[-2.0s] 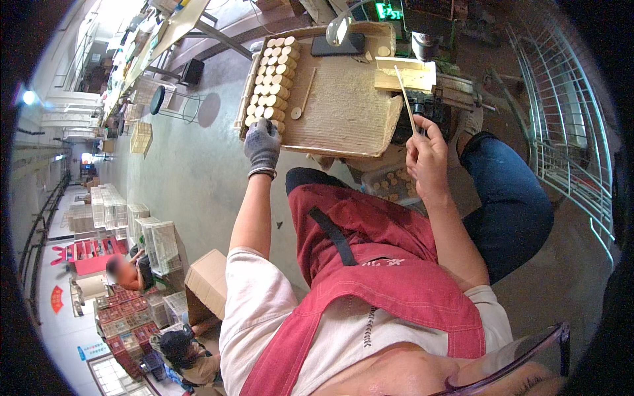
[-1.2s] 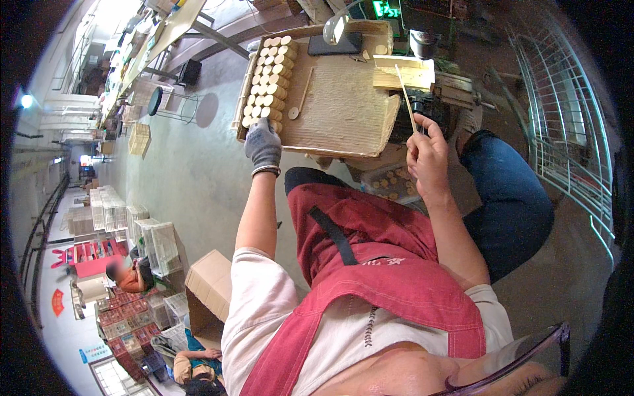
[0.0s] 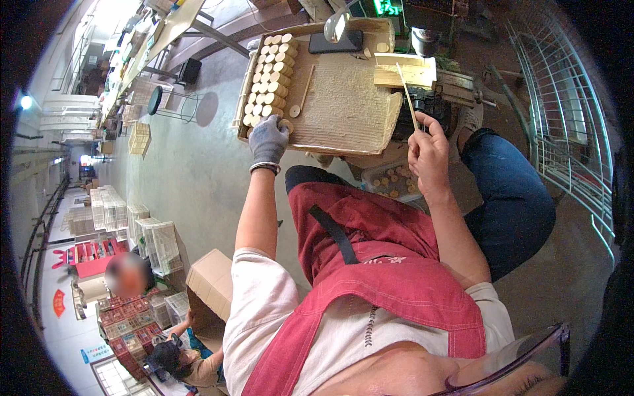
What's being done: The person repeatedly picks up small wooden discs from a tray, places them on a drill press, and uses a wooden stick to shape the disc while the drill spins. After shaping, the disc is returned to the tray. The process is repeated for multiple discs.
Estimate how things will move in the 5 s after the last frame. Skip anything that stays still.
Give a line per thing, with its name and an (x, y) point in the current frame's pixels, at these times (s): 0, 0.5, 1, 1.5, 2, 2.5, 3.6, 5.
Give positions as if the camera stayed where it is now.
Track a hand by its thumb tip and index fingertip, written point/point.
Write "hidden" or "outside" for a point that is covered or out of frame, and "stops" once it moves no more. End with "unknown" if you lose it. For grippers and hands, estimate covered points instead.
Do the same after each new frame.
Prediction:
thin wooden stick: (408, 97) (415, 100) (427, 98) (404, 99) (431, 106) (447, 99) (456, 100) (435, 99)
small wooden disc: (285, 127) (296, 132) (323, 111) (379, 96) (413, 75) (416, 69) stops
small wooden disc: hidden hidden (321, 113) (378, 98) hidden hidden (349, 103) (349, 103)
left hand: (285, 125)/(278, 118) (296, 129)/(288, 118) (320, 113)/(312, 102) (374, 97)/(375, 92) (406, 76)/(406, 74) (408, 70)/(402, 67) (410, 77)/(401, 69) (412, 72)/(414, 72)
right hand: (417, 129)/(413, 117) (418, 132)/(416, 118) (418, 123)/(421, 106) (414, 125)/(413, 111) (431, 133)/(431, 117) (445, 132)/(446, 115) (452, 132)/(454, 116) (438, 126)/(436, 114)

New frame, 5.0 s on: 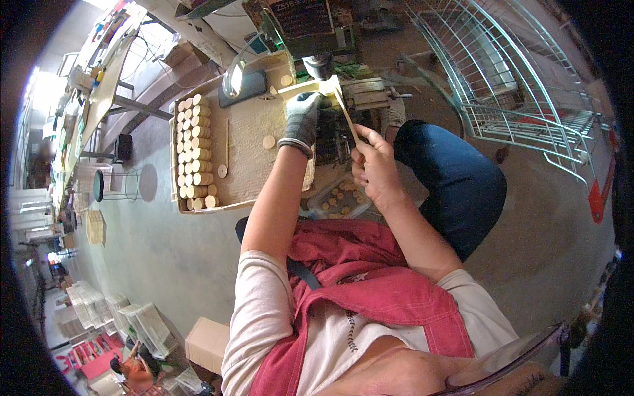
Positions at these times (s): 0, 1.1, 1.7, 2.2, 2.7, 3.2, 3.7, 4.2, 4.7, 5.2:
thin wooden stick: (347, 116) (472, 44) (462, 33) (452, 22) (456, 9) hidden hidden hidden hidden outside
drill press feed lever with black grip: hidden hidden hidden hidden outside outside outside outside outside (409, 15)
left hand: (320, 95)/(323, 94) (325, 90)/(325, 87) (323, 91)/(323, 88) (316, 93)/(317, 93) (229, 121)/(230, 113) outside outside (261, 78)/(258, 69) (304, 123)/(303, 114) (319, 110)/(310, 100)
right hand: (358, 142)/(353, 129) (475, 66)/(463, 51) outside outside outside outside outside outside outside (452, 12)/(434, 16)

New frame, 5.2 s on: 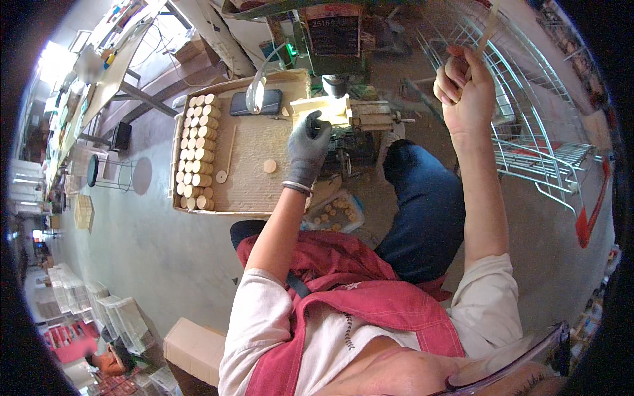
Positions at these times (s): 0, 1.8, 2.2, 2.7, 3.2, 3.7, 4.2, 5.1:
thin wooden stick: (485, 36) (463, 33) (465, 33) (440, 41) (376, 112) (373, 106) (370, 109) (358, 93)
left hand: (327, 125)/(320, 115) (335, 109)/(327, 100) (317, 121)/(314, 111) (342, 113)/(328, 102) (344, 109)/(332, 101) stops
right hand: (467, 48)/(451, 52) (446, 51)/(432, 57) (449, 53)/(432, 57) (441, 67)/(430, 79) (402, 131)/(402, 133) (401, 128)/(401, 128) (396, 127)/(397, 127) (354, 98)/(348, 92)

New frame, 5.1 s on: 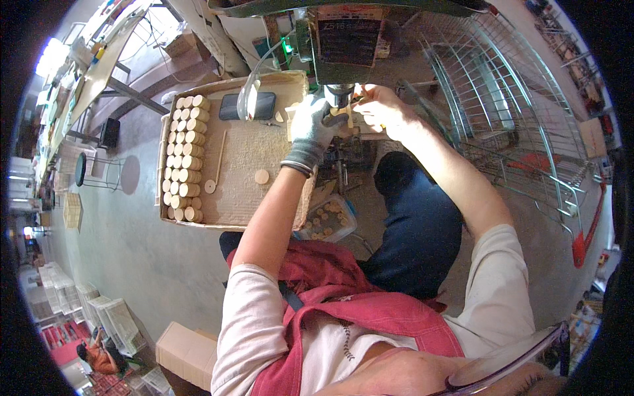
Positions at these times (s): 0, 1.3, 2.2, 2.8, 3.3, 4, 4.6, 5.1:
thin wooden stick: (361, 100) (346, 97) (347, 99) (376, 87) (353, 101) (350, 103) hidden hidden
small wooden disc: hidden hidden (319, 121) (327, 117) hidden hidden (317, 122) (301, 127)
left hand: (347, 119)/(333, 105) (341, 121)/(336, 104) (324, 128)/(310, 118) (337, 122)/(327, 112) (333, 126)/(328, 122) (332, 117)/(331, 117) (332, 123)/(332, 118) (290, 140)/(282, 131)
right hand: (356, 106)/(349, 98) (335, 108)/(334, 97) (337, 102)/(334, 97) (371, 104)/(366, 100) (330, 110)/(340, 116) (338, 112)/(349, 119) (332, 113)/(340, 120) (339, 111)/(342, 118)

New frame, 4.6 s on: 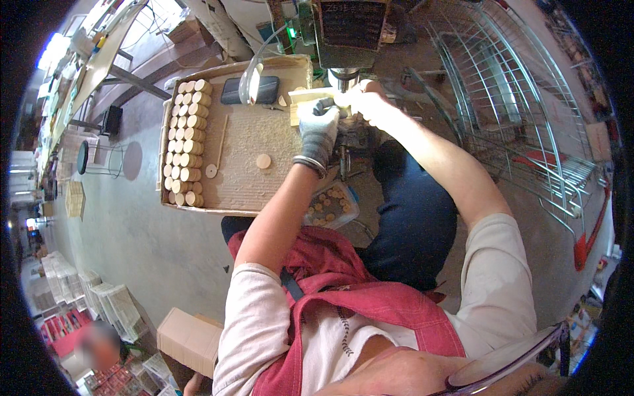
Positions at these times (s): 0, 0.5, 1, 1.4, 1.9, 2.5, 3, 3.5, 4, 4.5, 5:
small wooden disc: (322, 107) (306, 111) (307, 111) (314, 116) (331, 104) (340, 101) (341, 99) (336, 99) (332, 98) (333, 96) (333, 102)
left hand: (337, 108)/(337, 104) (294, 124)/(286, 115) (318, 113)/(303, 111) (326, 112)/(313, 103) (339, 109)/(326, 96) (344, 107)/(335, 99) (345, 105)/(339, 93) (339, 108)/(331, 99) (333, 103)/(333, 100) (333, 103)/(337, 97) (335, 111)/(341, 108)
right hand: (338, 98)/(346, 105) (345, 96)/(348, 104) (350, 94)/(352, 103) (346, 92)/(348, 100) (346, 96)/(355, 97) (351, 93)/(361, 99) (352, 90)/(359, 97) (347, 93)/(356, 101) (343, 95)/(352, 105) (338, 98)/(349, 102) (338, 99)/(344, 102)

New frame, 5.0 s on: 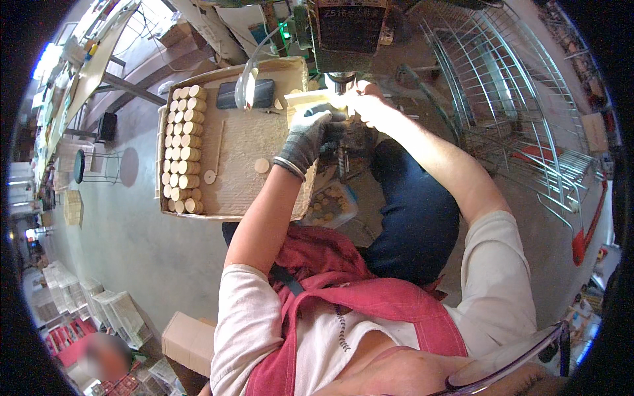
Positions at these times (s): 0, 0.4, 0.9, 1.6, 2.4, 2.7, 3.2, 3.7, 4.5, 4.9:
thin wooden stick: hidden hidden (402, 67) (273, 20) (223, 91) (322, 136) hidden hidden (534, 57) (542, 84)
small wooden disc: (329, 105) (334, 100) (338, 98) hidden hidden hidden (342, 97) stops
drill press feed lever with black grip: hidden hidden hidden hidden hidden hidden hidden hidden (455, 36) (453, 62)
left hand: (332, 113)/(338, 110) (337, 105)/(336, 102) (341, 104)/(337, 103) (351, 96)/(348, 96) (342, 96)/(339, 94) (341, 98)/(339, 97) (346, 104)/(344, 99) (344, 104)/(343, 105) (342, 102)/(341, 101) (340, 102)/(339, 102)
right hand: (334, 101)/(340, 104) (339, 94)/(346, 96) (399, 87)/(402, 97) (304, 4)/(313, 1) (282, 55)/(282, 46) (412, 102)/(411, 83) outside outside (515, 34)/(489, 34) (500, 79)/(475, 61)

